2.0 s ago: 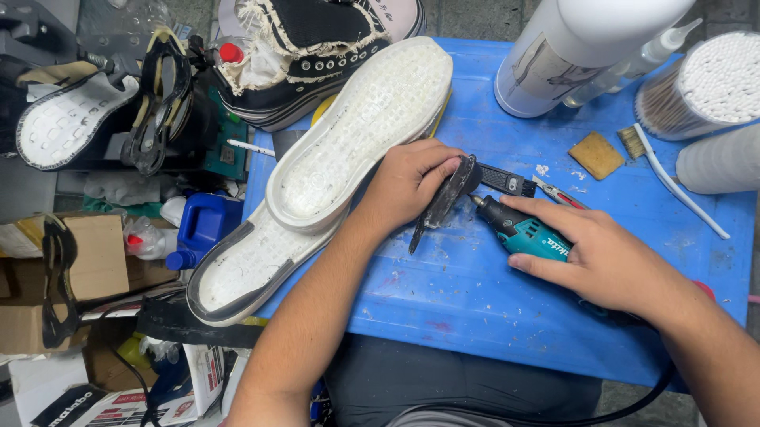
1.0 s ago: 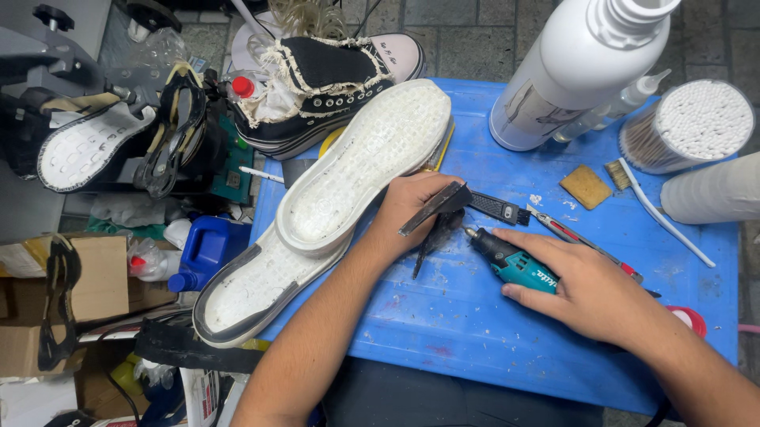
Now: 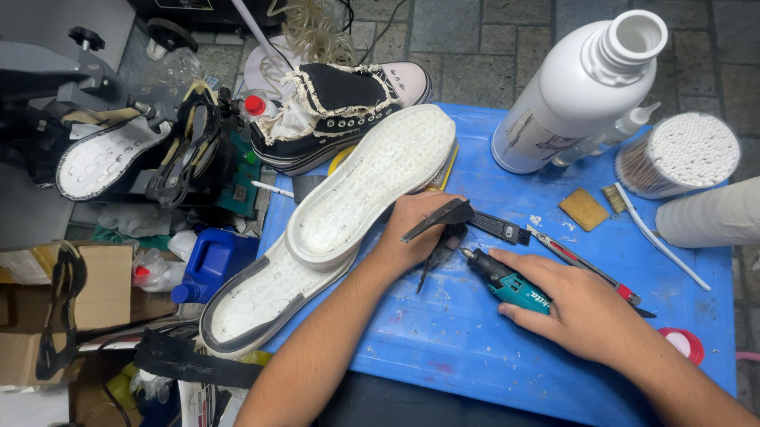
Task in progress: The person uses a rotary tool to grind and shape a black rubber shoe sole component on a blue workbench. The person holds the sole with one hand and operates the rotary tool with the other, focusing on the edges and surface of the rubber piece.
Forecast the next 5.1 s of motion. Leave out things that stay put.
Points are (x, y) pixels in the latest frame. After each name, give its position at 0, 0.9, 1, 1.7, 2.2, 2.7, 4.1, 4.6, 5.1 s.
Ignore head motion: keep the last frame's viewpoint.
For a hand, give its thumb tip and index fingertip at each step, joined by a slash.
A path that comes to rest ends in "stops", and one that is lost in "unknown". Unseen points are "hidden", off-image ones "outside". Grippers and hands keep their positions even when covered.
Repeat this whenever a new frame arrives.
teal and black rotary tool: (522, 292) (539, 307) (543, 313) (538, 289) (528, 290) (537, 278) (529, 281) (532, 278) (527, 286)
curved black rubber sole piece: (451, 221) (453, 227) (452, 225) (465, 229) (460, 216) (466, 228) (458, 217) stops
right hand: (499, 313)/(490, 249) (515, 328)/(511, 261) (517, 336)/(512, 266) (519, 309)/(505, 242) (511, 313)/(497, 252) (520, 298)/(515, 234) (511, 300)/(501, 238) (515, 299)/(506, 236) (511, 306)/(498, 242)

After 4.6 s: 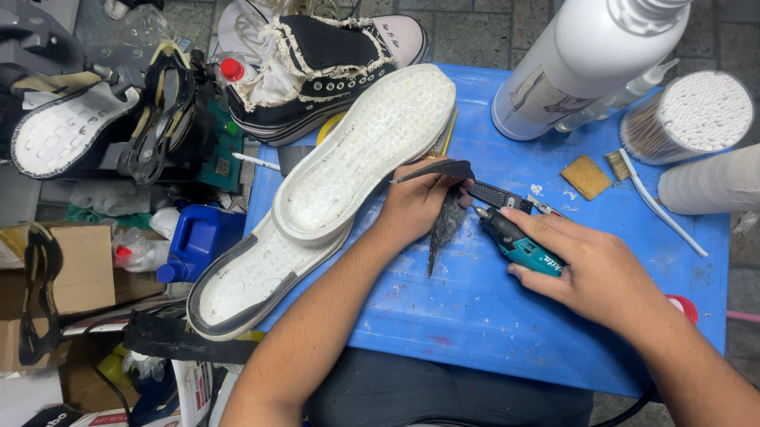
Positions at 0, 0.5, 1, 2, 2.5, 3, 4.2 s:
teal and black rotary tool: (533, 254) (529, 262) (527, 261) (532, 253) (531, 254) (528, 253) (520, 267)
right hand: (515, 276)/(507, 210) (511, 282)/(499, 217) (508, 281)/(497, 216) (516, 273)/(507, 209) (513, 273)/(503, 209) (511, 271)/(503, 208) (506, 288)/(491, 226)

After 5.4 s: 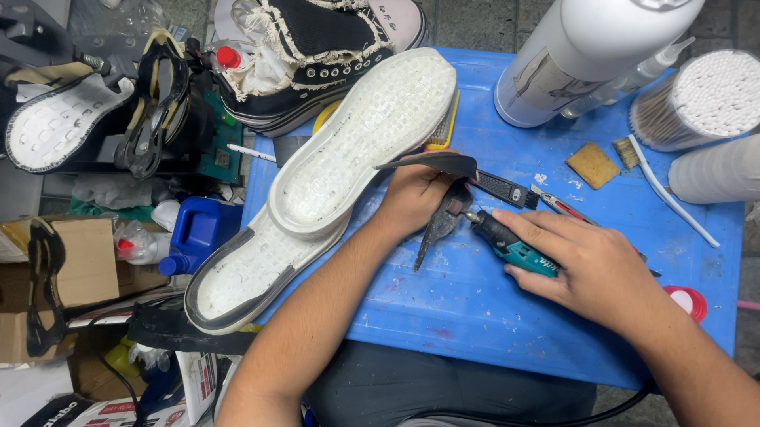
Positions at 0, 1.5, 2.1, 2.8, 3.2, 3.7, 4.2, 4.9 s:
teal and black rotary tool: (526, 255) (533, 257) (527, 264) (523, 271) (531, 260) (520, 270) stops
right hand: (506, 274)/(493, 210) (516, 276)/(507, 213) (512, 282)/(498, 222) (504, 288)/(490, 226) (517, 275)/(507, 213) (507, 288)/(490, 231) stops

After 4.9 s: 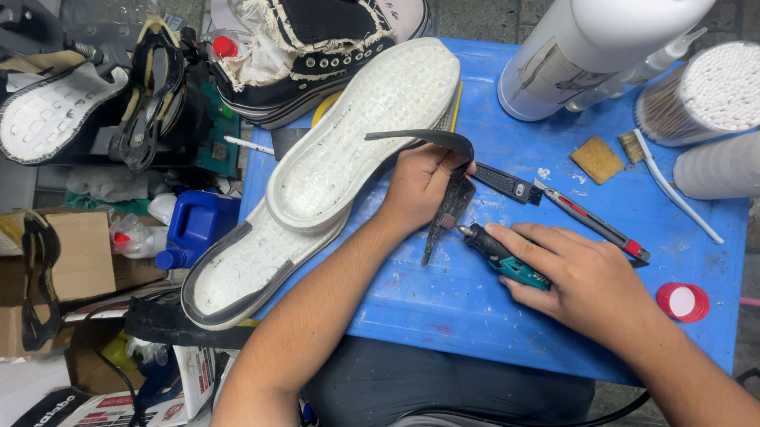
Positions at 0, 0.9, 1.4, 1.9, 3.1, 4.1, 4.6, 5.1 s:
teal and black rotary tool: (521, 270) (531, 273) (526, 282) (569, 280) (520, 277) (519, 272) (517, 276) (510, 285)
left hand: (462, 151)/(470, 163) (457, 162)/(470, 157) (448, 151)/(463, 150) (447, 148)/(462, 145) (451, 139)/(458, 147) stops
right hand: (507, 286)/(489, 230) (507, 291)/(502, 218) (503, 301)/(500, 227) (549, 304)/(546, 231) (499, 302)/(480, 231) (498, 296)/(482, 226) (501, 298)/(482, 234) (495, 307)/(466, 242)

